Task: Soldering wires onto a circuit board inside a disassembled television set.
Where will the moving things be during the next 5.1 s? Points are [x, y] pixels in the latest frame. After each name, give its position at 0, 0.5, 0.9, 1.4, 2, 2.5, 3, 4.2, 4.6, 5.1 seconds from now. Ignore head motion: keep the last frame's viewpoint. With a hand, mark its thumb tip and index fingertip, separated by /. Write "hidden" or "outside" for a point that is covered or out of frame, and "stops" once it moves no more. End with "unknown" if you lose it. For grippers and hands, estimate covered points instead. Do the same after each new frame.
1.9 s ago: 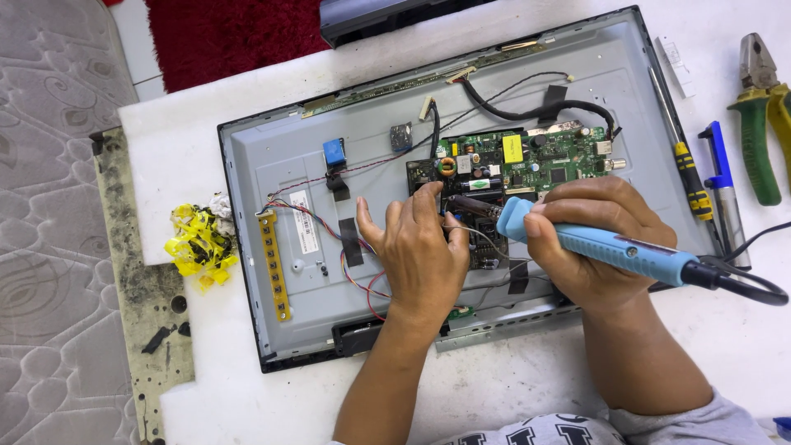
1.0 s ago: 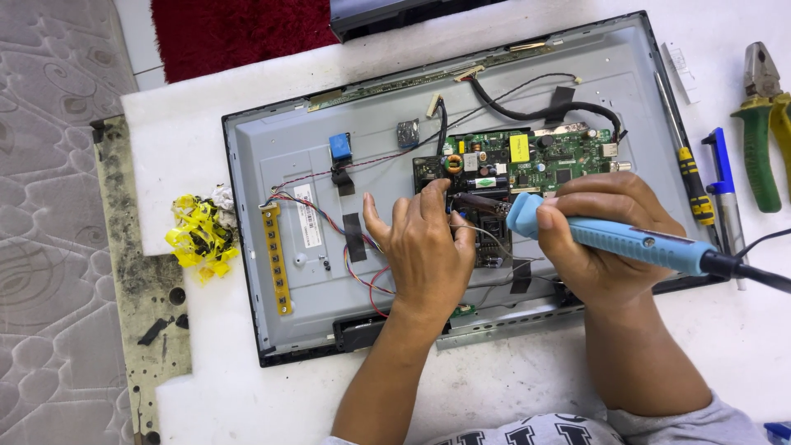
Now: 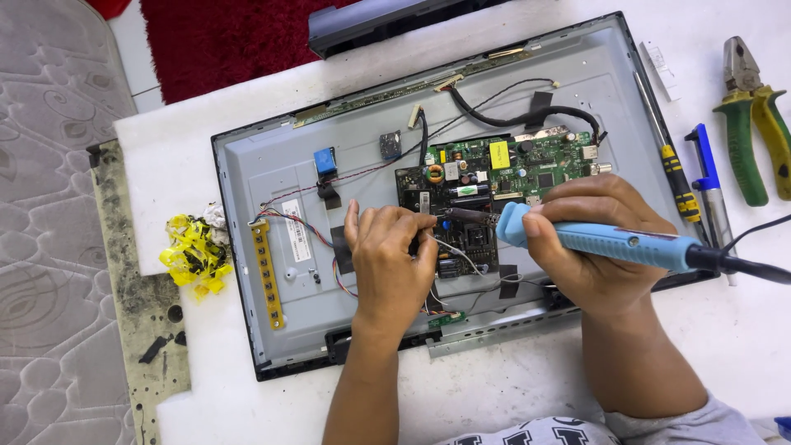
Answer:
thin white wire: [467, 258] [473, 256] [470, 262] [474, 256] [476, 258] [489, 251] [489, 251] [474, 258] [483, 254] [482, 255]
left hand: [425, 231]/[433, 223] [434, 232]/[441, 224] [437, 226]/[435, 221] [440, 227]/[434, 230] [442, 227]/[435, 224] [451, 227]/[442, 234] [447, 226]/[439, 234] [432, 233]/[425, 240] [438, 231]/[431, 238] [431, 227]/[428, 234]

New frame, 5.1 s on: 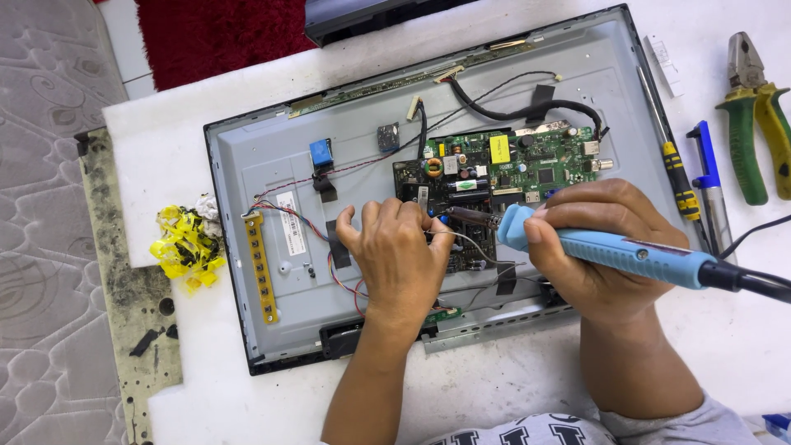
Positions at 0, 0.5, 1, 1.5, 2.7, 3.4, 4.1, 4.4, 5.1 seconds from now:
light blue soldering iron: [577, 244] [575, 239] [578, 243] [570, 251] [689, 119] [526, 231] [504, 231] stops
thin white wire: [480, 251] [469, 254] [475, 252] [469, 255] [405, 301] [432, 305] [446, 302] stops
left hand: [429, 222]/[425, 229] [423, 223]/[416, 232] [428, 217]/[422, 223] [422, 218]/[415, 226] [400, 220]/[397, 214] [416, 215]/[417, 218] [430, 222]/[428, 218] [432, 222]/[431, 219] [433, 224]/[435, 223]
right hand: [529, 214]/[549, 218] [524, 216]/[541, 219] [530, 214]/[550, 218] [524, 215]/[544, 219] [736, 106]/[750, 100] [542, 233]/[516, 223] [509, 325]/[519, 245] [523, 308]/[535, 289] [461, 222]/[465, 222]

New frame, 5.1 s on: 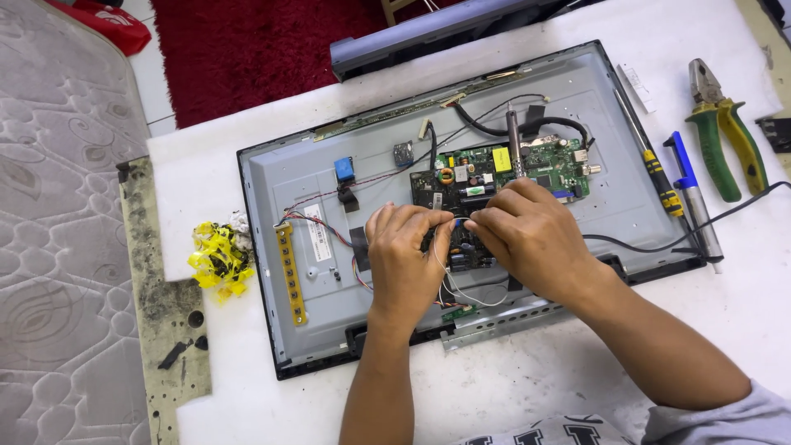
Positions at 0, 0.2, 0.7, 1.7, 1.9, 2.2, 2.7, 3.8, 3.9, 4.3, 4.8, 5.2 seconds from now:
light blue soldering iron: [520, 177] [520, 177] [520, 177] [520, 177] [523, 197] [529, 196] [547, 202] outside outside [650, 116] [650, 117] [632, 116]
thin white wire: [460, 292] [456, 293] [405, 274] [430, 281] [431, 279] [433, 278] [440, 280] [442, 268] [445, 269] [454, 263] [460, 262] [463, 255]
left hand: [450, 221]/[451, 219] [452, 226]/[450, 226] [390, 211]/[389, 213] [408, 208]/[406, 209] [411, 208]/[412, 209] [412, 207]/[414, 207] [409, 206]/[414, 204] [414, 208]/[417, 206] [416, 207]/[414, 202] [419, 211]/[418, 204] [424, 211]/[434, 203] [420, 211]/[428, 202]
right hand: [473, 220]/[476, 220] [474, 227]/[477, 231] [539, 201]/[546, 186] [523, 297]/[555, 254] [508, 290]/[548, 227] [549, 256]/[567, 219] [569, 250]/[584, 224] unknown

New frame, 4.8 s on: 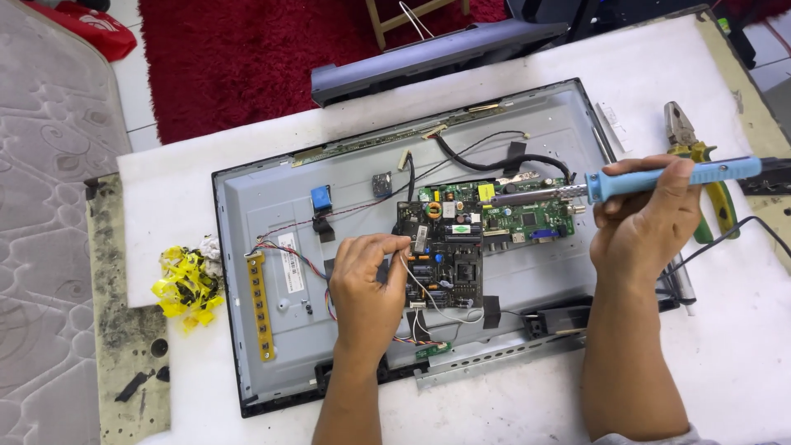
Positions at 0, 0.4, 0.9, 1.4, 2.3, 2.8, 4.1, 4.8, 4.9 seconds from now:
light blue soldering iron: [620, 184] [605, 186] [589, 182] [596, 184] [602, 189] [602, 198] [609, 217] [601, 225] [604, 224]
left hand: [399, 249]/[409, 242] [395, 248]/[403, 239] [400, 256]/[408, 250] [397, 250]/[407, 240] [395, 247]/[399, 248] [402, 252]/[409, 252] [400, 259]/[407, 256] [402, 258]/[409, 260] [403, 262]/[411, 263]
right hand: [689, 163]/[646, 168] [655, 165]/[615, 176] [596, 167]/[605, 166] [608, 168]/[611, 171] [610, 169]/[612, 176] [614, 179]/[625, 183] [628, 201]/[631, 199] stops

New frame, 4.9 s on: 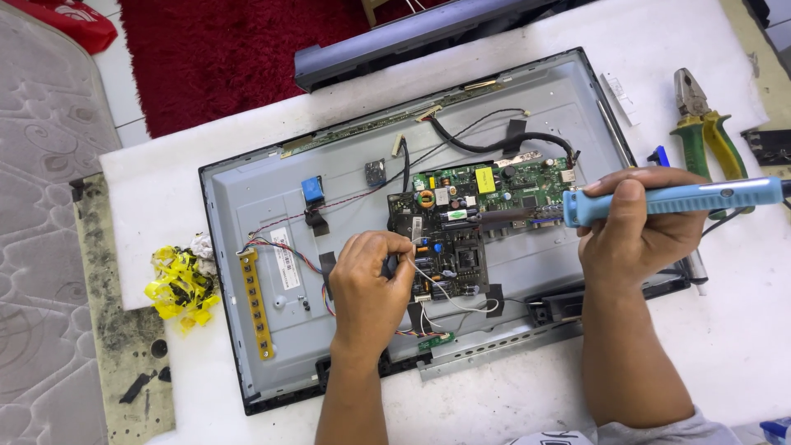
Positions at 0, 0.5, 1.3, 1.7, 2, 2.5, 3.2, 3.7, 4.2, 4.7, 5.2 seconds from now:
light blue soldering iron: [611, 206] [611, 208] [605, 213] [608, 202] [627, 198] [614, 193] [637, 195] [631, 204] [628, 215] [624, 208] [610, 214]
thin white wire: [447, 295] [463, 312] [460, 306] [458, 303] [457, 299] [459, 298] [451, 294] [449, 284] [397, 315] [304, 365] [273, 354]
left hand: [399, 254]/[407, 256] [417, 266]/[424, 270] [411, 255]/[416, 263] [407, 251]/[415, 256] [411, 250]/[414, 256] [413, 250]/[417, 250] [405, 254]/[409, 258] [412, 249]/[412, 245] [359, 260]/[362, 250] [305, 267]/[319, 251] [334, 253]/[351, 243]
right hand: [632, 181]/[641, 181] [625, 180]/[634, 180] [620, 187]/[628, 185] [635, 180]/[639, 175] [655, 176]/[658, 173] [639, 168]/[642, 169] [671, 171]/[669, 171] [658, 172]/[653, 174] [652, 186]/[650, 183] [642, 175]/[640, 176] [632, 182]/[628, 181]

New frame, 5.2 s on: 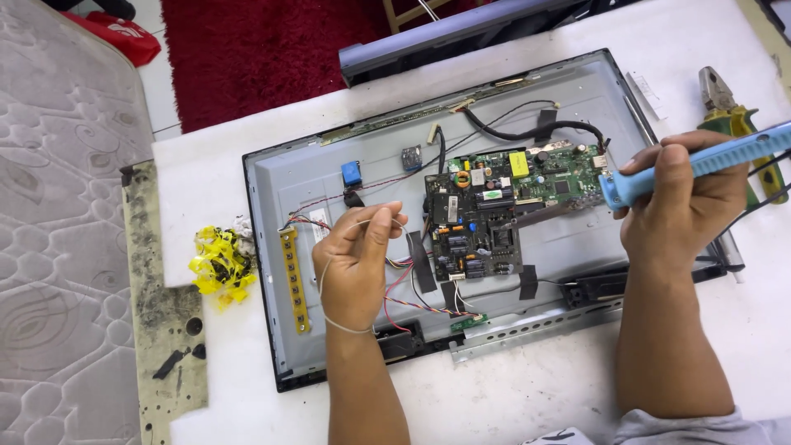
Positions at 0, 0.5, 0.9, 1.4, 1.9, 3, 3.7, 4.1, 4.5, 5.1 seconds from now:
light blue soldering iron: [653, 179] [645, 173] [652, 168] [615, 169] [614, 170] [621, 183] [620, 195] [609, 205] stops
thin white wire: [324, 309] [390, 289] [402, 283] [432, 278] [441, 272] [454, 282] [475, 276] [483, 275] stops
left hand: [385, 214]/[398, 208] [429, 220]/[428, 221] [427, 222]/[429, 220] [438, 221]/[439, 226] [440, 221]/[441, 224] [435, 217]/[439, 214] [450, 220]/[456, 198] [452, 217]/[459, 189] [451, 230]/[463, 196] [448, 221]/[457, 192]
right hand: [676, 144]/[670, 147] [663, 139]/[659, 143] [672, 137]/[668, 142] [623, 145]/[621, 144] [620, 147]/[620, 146] [596, 170]/[618, 161] [596, 181]/[624, 173] [578, 195]/[604, 188] stops

